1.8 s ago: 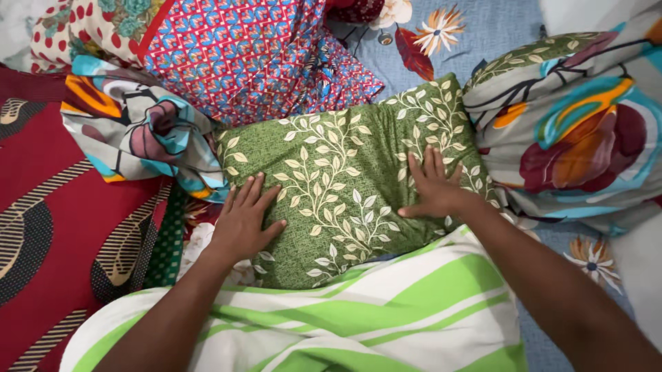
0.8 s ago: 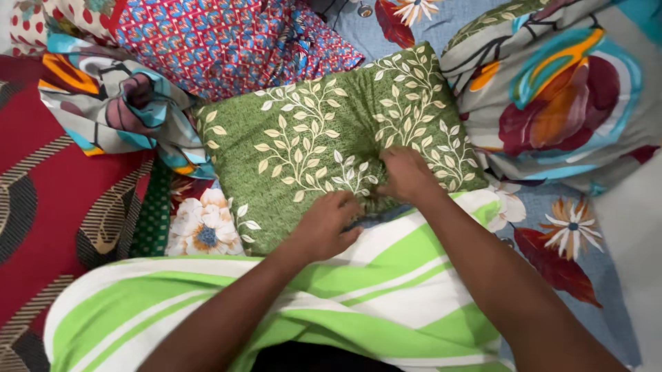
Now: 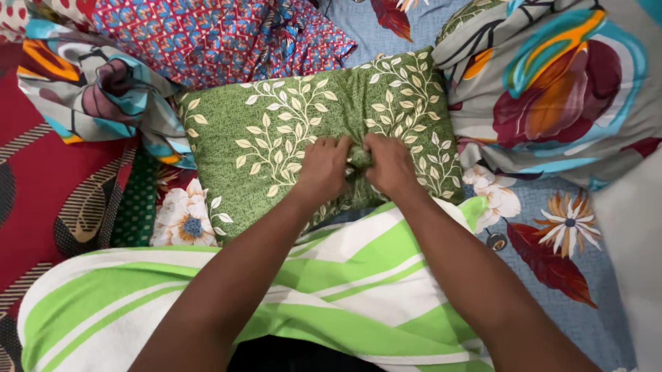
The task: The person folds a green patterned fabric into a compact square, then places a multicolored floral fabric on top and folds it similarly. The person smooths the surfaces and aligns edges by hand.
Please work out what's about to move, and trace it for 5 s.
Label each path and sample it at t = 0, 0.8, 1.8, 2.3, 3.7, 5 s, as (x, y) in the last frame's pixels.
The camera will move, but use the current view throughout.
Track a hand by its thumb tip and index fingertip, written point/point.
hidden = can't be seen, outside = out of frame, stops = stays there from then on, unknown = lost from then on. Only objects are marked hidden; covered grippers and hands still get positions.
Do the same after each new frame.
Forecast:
left hand: (345, 177)/(346, 141) (342, 162)/(343, 132) (333, 163)/(314, 126) (334, 157)/(314, 118) (348, 171)/(338, 145) (347, 199)/(338, 180)
right hand: (370, 170)/(369, 150) (365, 166)/(365, 154) (356, 179)/(364, 145) (348, 166)/(365, 137) (368, 163)/(368, 145) (365, 149)/(361, 136)

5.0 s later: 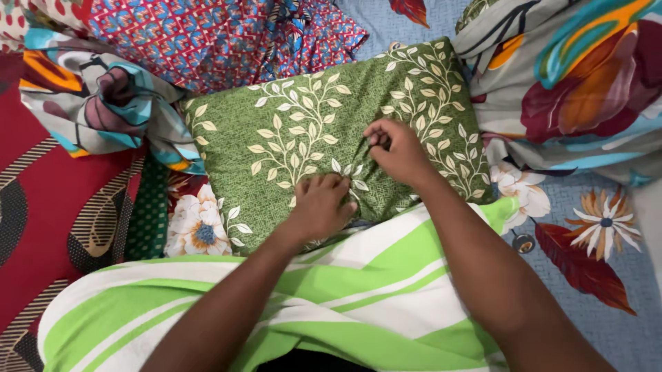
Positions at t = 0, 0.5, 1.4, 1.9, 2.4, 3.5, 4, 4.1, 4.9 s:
left hand: (356, 203)/(347, 183) (348, 182)/(335, 182) (377, 201)/(359, 172) (366, 192)/(355, 157) (358, 171)/(355, 170) (359, 154)/(355, 120) (352, 160)/(344, 128) (353, 167)/(342, 139) (354, 176)/(341, 137)
right hand: (374, 149)/(369, 137) (375, 142)/(372, 130) (378, 140)/(375, 131) (378, 140)/(375, 129) (386, 159)/(380, 151) (361, 173)/(381, 138) (364, 164)/(372, 140) (374, 155)/(375, 150) (362, 175)/(381, 183)

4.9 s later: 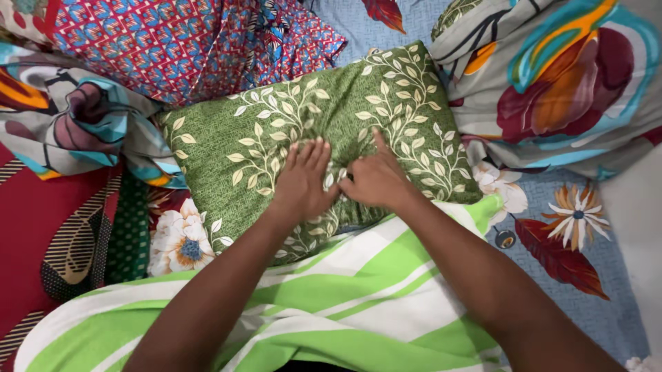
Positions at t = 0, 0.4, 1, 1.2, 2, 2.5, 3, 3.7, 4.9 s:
green leaf-patterned pillow: (319, 150) (322, 148) (324, 158) (325, 163) (318, 167) (311, 165) (309, 165) (317, 164) (301, 159)
left hand: (340, 182)/(326, 143) (335, 167)/(326, 132) (309, 210)/(307, 191) (276, 179)/(261, 146) (271, 171)/(248, 137) (287, 179)/(262, 139) (251, 158)/(233, 139) (242, 160)/(216, 127) (172, 162)/(140, 172)
right hand: (349, 181)/(368, 188) (333, 188)/(351, 148) (304, 167)/(321, 122) (301, 155)/(321, 112) (356, 149)/(371, 113) (365, 152)/(382, 109) (336, 93)/(370, 47) (308, 140)/(314, 101) (421, 113)/(457, 96)

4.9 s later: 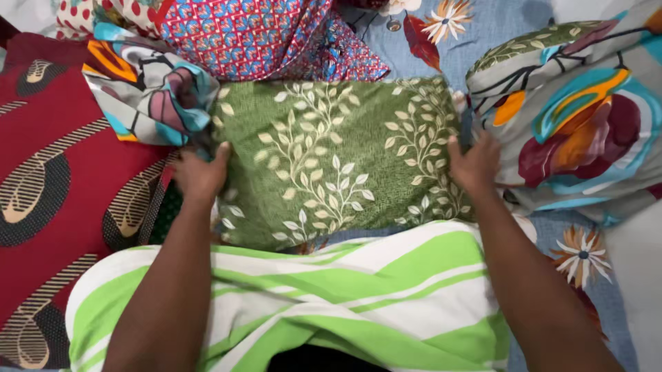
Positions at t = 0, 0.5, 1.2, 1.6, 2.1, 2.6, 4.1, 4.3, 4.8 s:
left hand: (226, 145)/(193, 149) (326, 187)/(316, 158) (316, 166)/(298, 131) (322, 175)/(307, 142) (321, 175)/(306, 142) (313, 175)/(300, 143) (413, 227)/(400, 191) (394, 208)/(399, 192) (403, 207)/(410, 182)
right hand: (451, 138)/(485, 129) (332, 183)/(333, 152) (416, 134)/(448, 103) (346, 172)/(364, 130) (348, 165)/(371, 121) (386, 160)/(398, 127) (420, 142)/(442, 118) stops

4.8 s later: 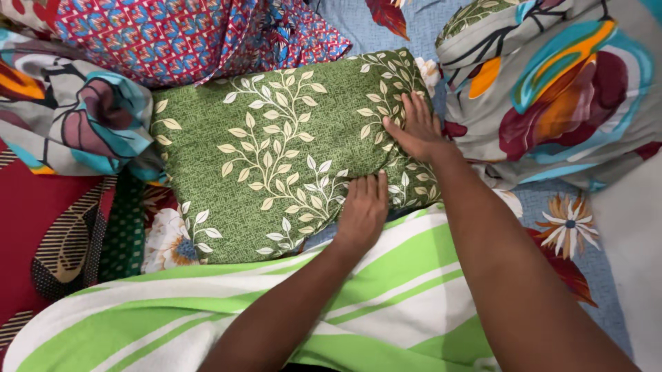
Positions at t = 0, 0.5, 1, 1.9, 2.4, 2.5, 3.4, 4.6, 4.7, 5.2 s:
left hand: (373, 200)/(378, 172) (368, 203)/(376, 188) (380, 205)/(373, 170) (383, 186)/(373, 142) (372, 205)/(365, 147) (372, 196)/(369, 141) (375, 216)/(379, 155) (421, 190)/(393, 173) (418, 188)/(389, 178) (409, 114)/(393, 94)
right hand: (384, 122)/(407, 93) (384, 122)/(408, 91) (384, 121)/(410, 91) (384, 125)/(409, 94) (383, 124)/(408, 91) (382, 123)/(408, 90) (382, 123)/(408, 90) (396, 119)/(412, 89) (395, 120)/(413, 88) (401, 115)/(412, 90)

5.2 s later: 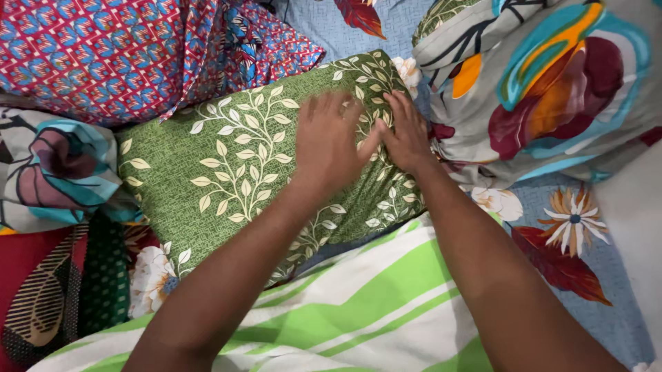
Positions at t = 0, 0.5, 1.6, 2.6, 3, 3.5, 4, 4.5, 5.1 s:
green leaf-patterned pillow: (275, 172) (272, 172) (284, 193) (251, 207) (265, 201) (266, 203) (254, 225) stops
left hand: (378, 129)/(360, 108) (345, 155)/(326, 111) (165, 175)/(152, 166) (214, 195)/(191, 167) (211, 186)/(179, 154) (185, 202)/(136, 172) outside outside (292, 356)/(284, 347)
right hand: (378, 123)/(388, 95) (372, 125)/(386, 94) (404, 120)/(409, 121) (282, 165)/(287, 124) (278, 168)/(289, 125) (359, 143)/(386, 113) (351, 165)/(375, 130) (356, 175)/(377, 140) (363, 171)/(382, 139)

